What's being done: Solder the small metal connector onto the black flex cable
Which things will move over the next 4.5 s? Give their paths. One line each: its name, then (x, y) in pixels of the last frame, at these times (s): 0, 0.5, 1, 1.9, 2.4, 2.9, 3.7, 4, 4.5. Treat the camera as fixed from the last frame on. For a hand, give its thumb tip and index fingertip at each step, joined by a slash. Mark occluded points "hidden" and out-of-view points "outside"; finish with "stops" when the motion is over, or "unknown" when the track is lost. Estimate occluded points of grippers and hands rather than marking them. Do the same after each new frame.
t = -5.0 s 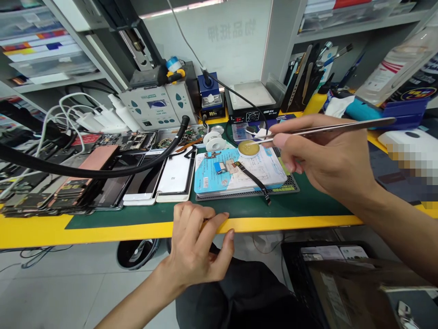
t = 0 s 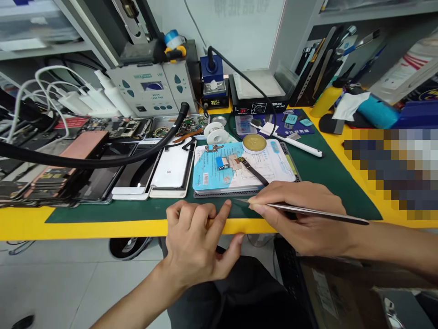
metal tweezers: (301, 210) (332, 186) (337, 183) (361, 168) (340, 146) (329, 122) (318, 125) (320, 121) (322, 121)
black flex cable with metal and blue connector: (245, 164) (245, 164) (245, 164) (245, 164) (245, 164) (245, 164) (231, 139) (223, 120) (214, 108)
left hand: (235, 228)/(230, 203) (214, 228)/(227, 236) (249, 277)/(260, 285) (229, 277)/(221, 301) unknown
right hand: (259, 207)/(252, 212) (278, 181)/(276, 187) (288, 201)/(285, 197) (327, 188)/(318, 178) (291, 157)/(288, 150) (281, 128)/(285, 144) (290, 125)/(293, 143) (293, 120)/(299, 137) (292, 118)/(294, 139)

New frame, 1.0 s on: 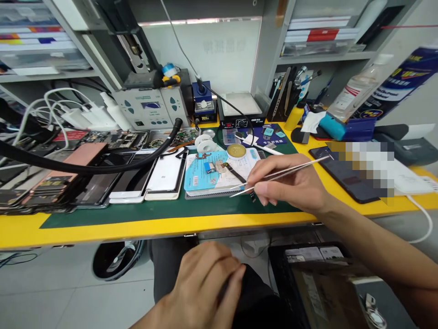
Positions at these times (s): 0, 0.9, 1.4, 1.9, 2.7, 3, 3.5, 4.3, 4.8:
metal tweezers: (282, 174) (289, 161) (284, 149) (280, 134) (277, 136) (277, 133) (279, 133) (272, 151) (274, 153)
black flex cable with metal and blue connector: (229, 169) (229, 169) (229, 169) (229, 169) (216, 147) (209, 133) (201, 123) (239, 159) (240, 161)
left hand: (231, 262)/(240, 266) (214, 261)/(208, 287) unknown
right hand: (253, 189)/(252, 187) (272, 175)/(270, 170) (255, 158)/(254, 154) (249, 138)/(256, 150) (257, 136)/(263, 149) (258, 132)/(266, 145) (259, 131)/(263, 146) (236, 158)/(242, 165) (236, 159)/(245, 168)

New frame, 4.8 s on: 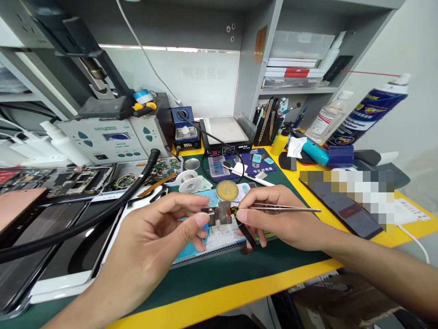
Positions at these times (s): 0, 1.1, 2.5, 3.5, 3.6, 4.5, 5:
metal tweezers: (277, 208) (279, 212) (285, 197) (290, 196) (291, 197) (300, 196) (297, 196)
black flex cable with metal and blue connector: (235, 214) (235, 213) (220, 209) (214, 199) (213, 199) (202, 201) (205, 210)
left hand: (212, 215)/(210, 208) (202, 224)/(208, 212) (170, 252)/(184, 238) unknown
right hand: (232, 220)/(243, 224) (234, 213)/(242, 225) (254, 195)/(244, 191) (260, 193)/(248, 191) (261, 194)/(248, 190) (267, 188)/(255, 187) (264, 191)/(253, 188)

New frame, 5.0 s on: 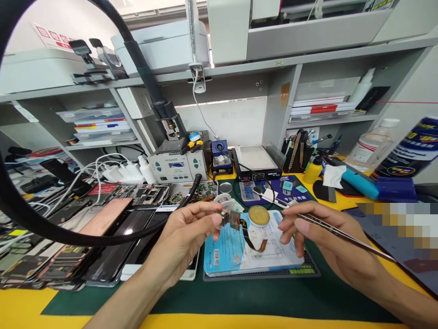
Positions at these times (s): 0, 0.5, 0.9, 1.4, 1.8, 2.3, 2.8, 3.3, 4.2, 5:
metal tweezers: (330, 228) (329, 229) (331, 230) (336, 231) (332, 230) (326, 230) (320, 229) (318, 228) (323, 230) (324, 230)
black flex cable with metal and blue connector: (244, 228) (245, 247) (243, 241) (222, 216) (241, 223) (244, 226) (241, 223) (218, 209) (179, 202) (217, 222)
left hand: (224, 216)/(221, 209) (230, 217)/(222, 227) (228, 219)/(220, 226) (210, 196)/(196, 210) (220, 208)/(224, 208) (219, 210)/(218, 212) (216, 210)/(217, 208) (194, 199)/(201, 192) (192, 199)/(175, 225) (197, 200)/(206, 193)

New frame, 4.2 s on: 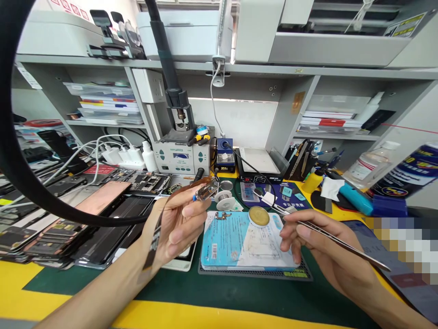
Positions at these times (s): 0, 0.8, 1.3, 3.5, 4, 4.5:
metal tweezers: (327, 235) (328, 235) (329, 237) hidden (352, 233) (342, 232)
black flex cable with metal and blue connector: (188, 190) (223, 216) (241, 219) hidden (250, 227) (245, 232)
left hand: (200, 190)/(183, 213) (205, 191)/(214, 186) (222, 200)/(221, 196) unknown

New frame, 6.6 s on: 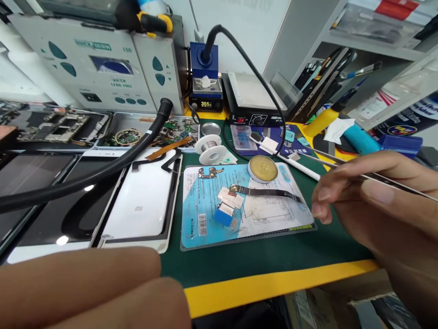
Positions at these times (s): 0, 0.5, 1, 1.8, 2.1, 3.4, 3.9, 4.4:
metal tweezers: (380, 179) (403, 183) (423, 182) outside (436, 194) (381, 216) (379, 211) (372, 216)
black flex cable with metal and blue connector: (243, 191) (243, 191) (243, 191) (261, 192) (265, 191) (277, 195) (270, 190) (265, 193)
right hand: (363, 182)/(346, 176) (353, 179)/(343, 169) (351, 168)/(346, 165) (358, 178)/(357, 172) (347, 181)/(341, 175) (302, 204)/(295, 192) (304, 203)/(296, 193) (297, 204)/(291, 196)

